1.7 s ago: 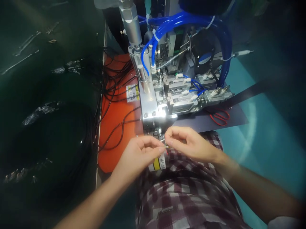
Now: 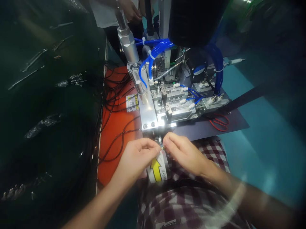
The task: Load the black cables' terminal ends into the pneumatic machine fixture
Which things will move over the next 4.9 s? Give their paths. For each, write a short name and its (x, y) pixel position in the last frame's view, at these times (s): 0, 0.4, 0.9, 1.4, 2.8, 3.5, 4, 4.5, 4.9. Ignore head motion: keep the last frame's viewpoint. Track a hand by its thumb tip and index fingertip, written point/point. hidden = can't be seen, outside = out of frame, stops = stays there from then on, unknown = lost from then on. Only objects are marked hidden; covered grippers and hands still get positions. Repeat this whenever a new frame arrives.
black cable with metal terminal: (161, 149) (162, 148) (159, 140) stops
left hand: (162, 147)/(160, 153) (164, 151)/(163, 156) (153, 143)/(159, 141) (152, 144)/(160, 140) (152, 145)/(159, 141) (151, 146)/(160, 142) (150, 147)/(158, 143) stops
right hand: (164, 141)/(170, 152) (165, 146)/(169, 154) (161, 136)/(165, 143) (163, 136)/(165, 143) (163, 136)/(164, 143) (162, 136)/(165, 143) (161, 136)/(166, 144) (164, 134)/(165, 141) (164, 137)/(164, 141)

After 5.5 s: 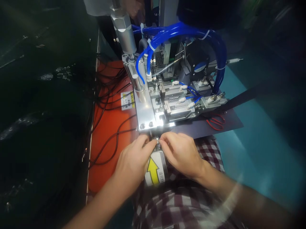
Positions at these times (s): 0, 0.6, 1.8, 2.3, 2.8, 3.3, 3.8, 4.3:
black cable with metal terminal: (157, 141) (155, 139) (157, 142) (157, 141) (157, 140) (157, 141) (149, 144) (131, 152)
left hand: (145, 149)/(155, 144) (146, 148)/(155, 142) (148, 148)/(155, 145) (149, 148)/(155, 145) (149, 148)/(156, 144) (146, 147)/(154, 142) (136, 150)/(146, 146) (115, 161)/(128, 151)
right hand: (163, 141)/(162, 145) (158, 136)/(159, 141) (161, 138)/(162, 143) stops

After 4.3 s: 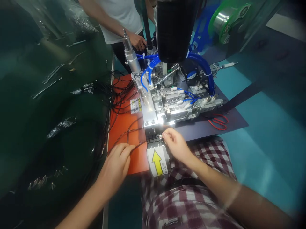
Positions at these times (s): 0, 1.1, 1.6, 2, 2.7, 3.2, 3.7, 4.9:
black cable with metal terminal: (139, 145) (135, 127) (135, 129) (125, 129) stops
black cable with metal terminal: hidden hidden hidden hidden (84, 181) (124, 168) (160, 161) (159, 152)
left hand: (127, 152)/(136, 145) (127, 135)/(133, 126) (127, 133)/(134, 126) (128, 139)/(135, 129) (82, 192)/(89, 184) (116, 171)/(119, 167) (153, 166)/(159, 164) (162, 152)/(159, 148)
right hand: (162, 134)/(166, 140) (182, 156)/(186, 165) (179, 168)/(186, 175) (177, 180)/(184, 186) (162, 201)/(168, 205) (158, 182)/(160, 186) (174, 149)/(169, 155) (166, 151)/(163, 149)

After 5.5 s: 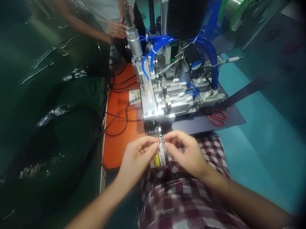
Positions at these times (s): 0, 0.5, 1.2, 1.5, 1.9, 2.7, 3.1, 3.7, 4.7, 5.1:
black cable with metal terminal: (159, 142) (160, 143) (161, 149) (160, 145) (160, 144) (153, 141) (153, 138) (156, 141) (158, 142) (158, 142)
left hand: (162, 144)/(161, 144) (161, 145)/(158, 149) (161, 149)/(157, 152) (162, 146)/(159, 147) (161, 143)/(159, 145) (154, 137)/(153, 141) (153, 137)/(150, 142) (156, 140)/(153, 145) (159, 143)/(157, 147) (158, 142)/(156, 147)
right hand: (165, 144)/(164, 141) (167, 137)/(166, 139) (164, 147)/(168, 152) (160, 145)/(164, 152) (162, 144)/(165, 151) (156, 142)/(157, 150) (158, 135)/(157, 138) (157, 138)/(159, 142) (161, 140)/(164, 143) (161, 140)/(163, 144)

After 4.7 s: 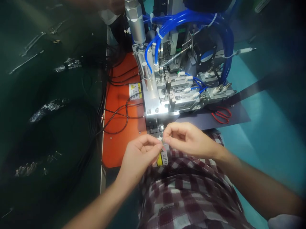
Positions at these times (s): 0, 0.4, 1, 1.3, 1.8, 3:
black cable with metal terminal: (162, 142) (162, 142) (163, 143) (161, 141) (160, 128) (161, 133)
left hand: (163, 143)/(160, 147) (162, 143)/(160, 147) (164, 145)/(161, 149) (162, 142)/(160, 145) (162, 127)/(159, 132) (160, 130)/(158, 137)
right hand: (165, 140)/(168, 144) (165, 141)/(167, 145) (165, 137)/(167, 142) (164, 140)/(167, 146) (165, 125)/(165, 131) (162, 132)/(164, 135)

